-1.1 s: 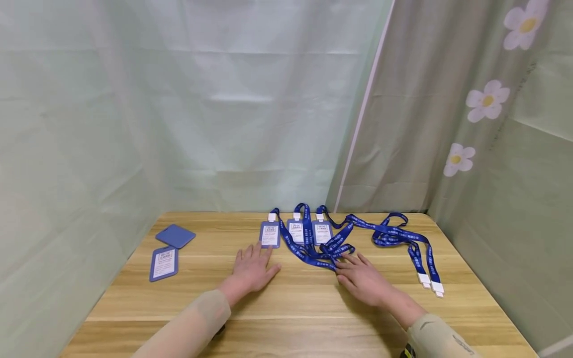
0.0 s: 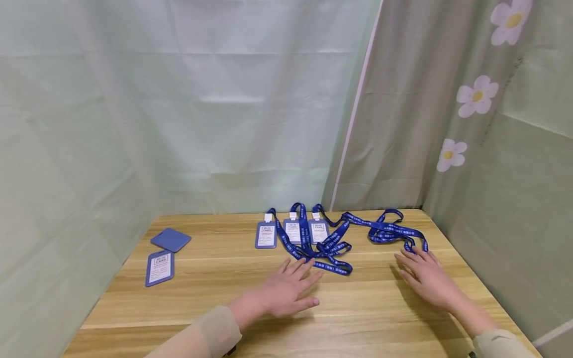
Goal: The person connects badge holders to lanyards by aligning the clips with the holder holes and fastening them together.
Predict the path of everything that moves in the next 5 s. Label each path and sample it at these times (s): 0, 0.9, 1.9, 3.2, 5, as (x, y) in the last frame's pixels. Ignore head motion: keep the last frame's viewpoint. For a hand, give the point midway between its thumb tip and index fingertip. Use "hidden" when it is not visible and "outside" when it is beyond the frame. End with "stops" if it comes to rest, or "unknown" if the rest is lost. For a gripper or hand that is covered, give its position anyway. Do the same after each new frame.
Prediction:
blue lanyard with white clip: (401, 231) (401, 231) (402, 234) (406, 245) hidden
left hand: (311, 287) (360, 314) (380, 323) (338, 312) unknown
right hand: (388, 265) (431, 273) (409, 289) (369, 296) unknown

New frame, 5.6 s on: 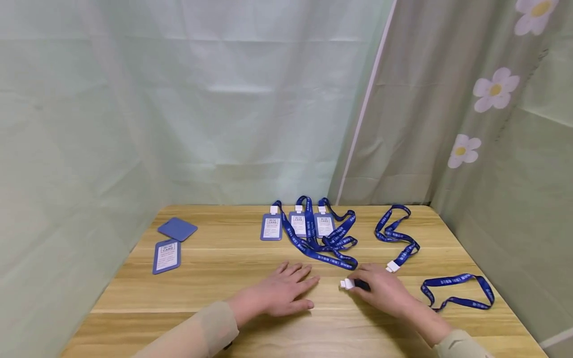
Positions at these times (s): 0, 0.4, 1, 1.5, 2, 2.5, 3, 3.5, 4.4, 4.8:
blue badge holder: (177, 229) (177, 229) (177, 229) (176, 227) (177, 228) (199, 225) (212, 228) (230, 236) (238, 245) (238, 245)
left hand: (309, 292) (290, 286) (215, 243) (193, 237) (193, 236) (209, 236) (217, 242) (225, 248) stops

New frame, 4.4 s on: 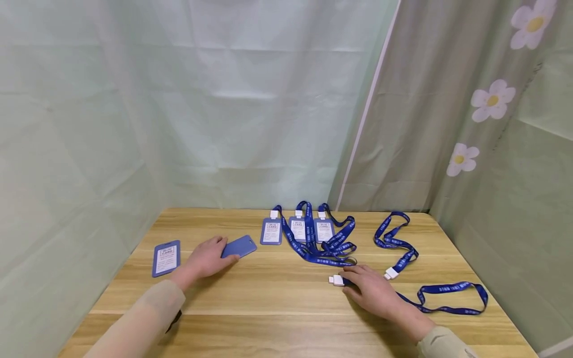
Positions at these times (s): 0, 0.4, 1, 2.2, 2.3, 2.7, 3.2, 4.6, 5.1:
blue badge holder: (238, 248) (238, 247) (238, 244) (236, 253) (236, 254) (237, 258) (246, 269) (282, 290) (287, 288)
left hand: (222, 248) (221, 251) (219, 241) (222, 256) (220, 254) (217, 259) (226, 269) (259, 288) (264, 288)

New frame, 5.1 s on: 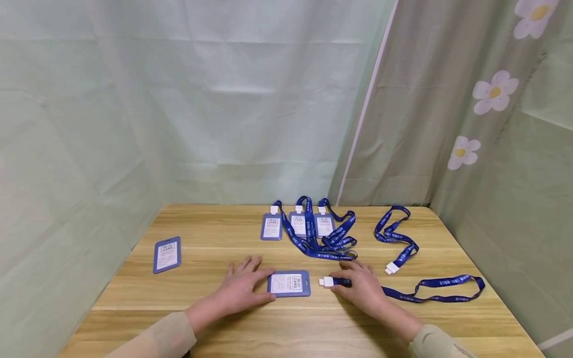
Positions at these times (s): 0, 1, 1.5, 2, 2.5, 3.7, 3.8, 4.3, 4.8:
blue lanyard with white clip: (416, 293) (411, 293) (410, 293) (411, 294) (410, 294) (404, 291) stops

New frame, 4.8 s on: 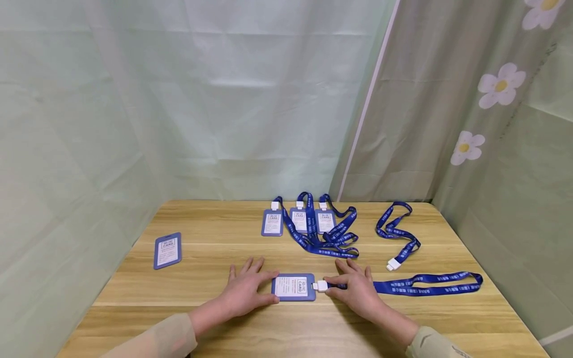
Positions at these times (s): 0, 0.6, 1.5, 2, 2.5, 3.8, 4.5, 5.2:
blue badge holder: (293, 287) (293, 287) (293, 287) (293, 287) (293, 287) (225, 263) (227, 251) (224, 249)
blue lanyard with white clip: (404, 287) (403, 287) (403, 286) (403, 286) (402, 286) (315, 278) (285, 256) (277, 255)

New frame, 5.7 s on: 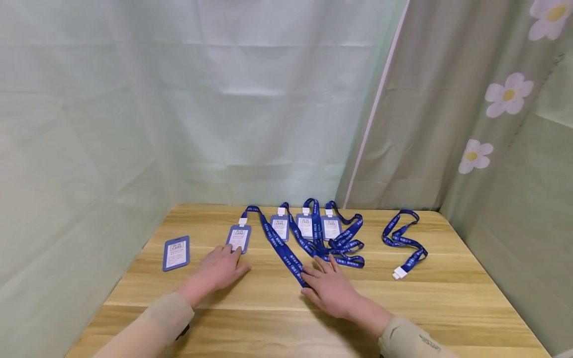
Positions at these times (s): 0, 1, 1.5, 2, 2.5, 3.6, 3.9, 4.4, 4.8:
blue badge holder: (238, 240) (255, 231) stops
blue lanyard with white clip: (398, 239) (398, 239) (398, 239) (398, 239) (398, 239) (401, 241) (409, 251) (418, 259) (415, 265)
left hand: (235, 258) (251, 247) (252, 245) (266, 256) (298, 282) (357, 318) unknown
right hand: (292, 283) (312, 267) (320, 266) (341, 263) (377, 264) (395, 274) (387, 283) (374, 288) (361, 294)

